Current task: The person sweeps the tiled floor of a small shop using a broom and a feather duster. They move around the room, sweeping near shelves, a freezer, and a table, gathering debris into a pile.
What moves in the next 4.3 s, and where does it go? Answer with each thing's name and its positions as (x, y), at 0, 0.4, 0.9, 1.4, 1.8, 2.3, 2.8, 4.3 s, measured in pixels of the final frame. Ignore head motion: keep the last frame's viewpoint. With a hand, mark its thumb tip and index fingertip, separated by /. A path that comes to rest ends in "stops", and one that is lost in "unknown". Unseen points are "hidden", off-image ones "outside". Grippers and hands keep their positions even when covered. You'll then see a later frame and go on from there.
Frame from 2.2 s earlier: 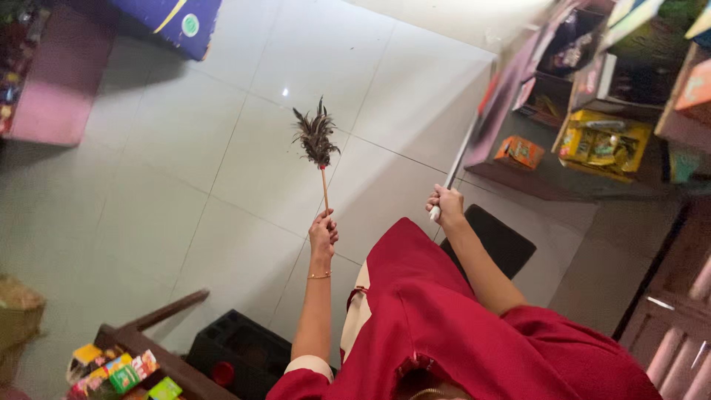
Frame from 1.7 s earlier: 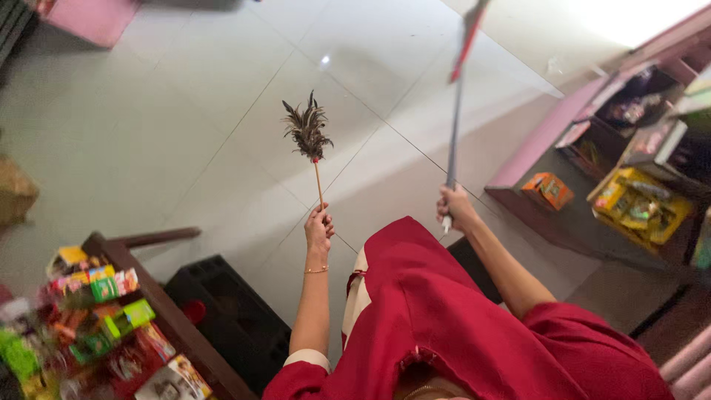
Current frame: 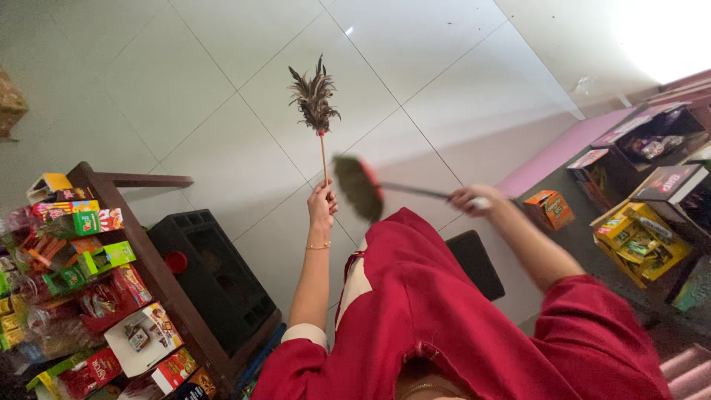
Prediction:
broom with red head and gray handle: (380, 187) (483, 49) (432, 150) (310, 30) (245, 116) outside (219, 30) outside
brown feather duster: (319, 120) (326, 113) (285, 104) (220, 76) (202, 73) (184, 54) outside outside
left hand: (328, 186)/(331, 180) (330, 180)/(334, 174) (295, 167)/(297, 162) (236, 145)/(239, 138) (220, 139)/(224, 134) (204, 112)/(209, 108) (205, 58)/(209, 54) outside
right hand: (450, 200)/(441, 196) (462, 145)/(463, 145) (463, 193)/(457, 197) (330, 150)/(333, 150) (302, 140)/(302, 139) (335, 73)/(337, 77) (277, 55)/(274, 57) outside

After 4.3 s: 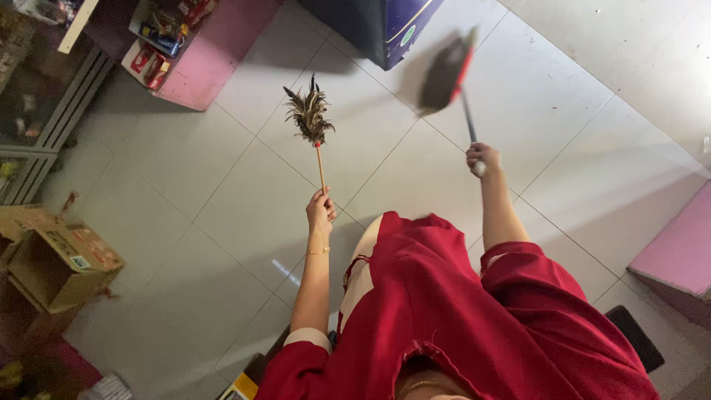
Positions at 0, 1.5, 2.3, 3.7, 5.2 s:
broom with red head and gray handle: (460, 89) (223, 106) (342, 59) outside outside
brown feather duster: (314, 131) (242, 56) (287, 41) outside outside
left hand: (327, 195)/(329, 189) (254, 120)/(258, 116) (279, 105)/(284, 101) (418, 17)/(425, 14) (485, 5)/(490, 5)
right hand: (467, 142)/(467, 145) (300, 136)/(294, 141) (396, 119)/(393, 120) (478, 68)/(478, 73) (599, 36)/(597, 39)

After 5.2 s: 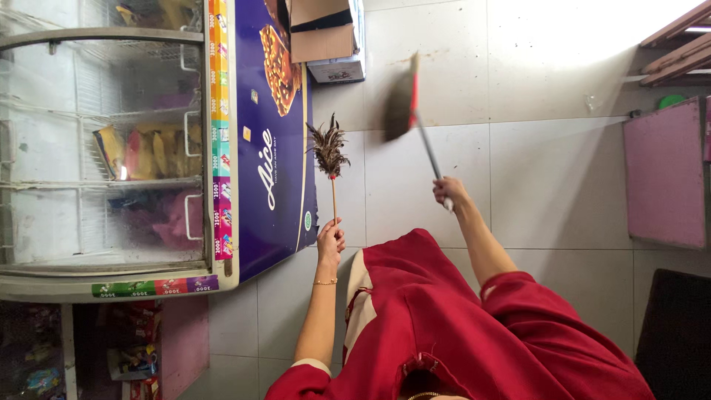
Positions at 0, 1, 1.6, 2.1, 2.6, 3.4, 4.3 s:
broom with red head and gray handle: (416, 117) (503, 93) (518, 181) (619, 128) (638, 207) (669, 181) outside
brown feather duster: (331, 164) (398, 125) (434, 111) (499, 119) (531, 106) (578, 42) outside
left hand: (337, 227)/(341, 220) (381, 186)/(386, 180) (405, 174)/(410, 170) (466, 181)/(472, 178) (496, 169)/(501, 165) (537, 109)/(541, 107) outside
right hand: (432, 181)/(433, 183) (493, 206)/(496, 208) (520, 248)/(522, 252) (588, 268)/(593, 258) (594, 221)/(598, 227) (619, 212)/(621, 216) (679, 120)/(669, 133)

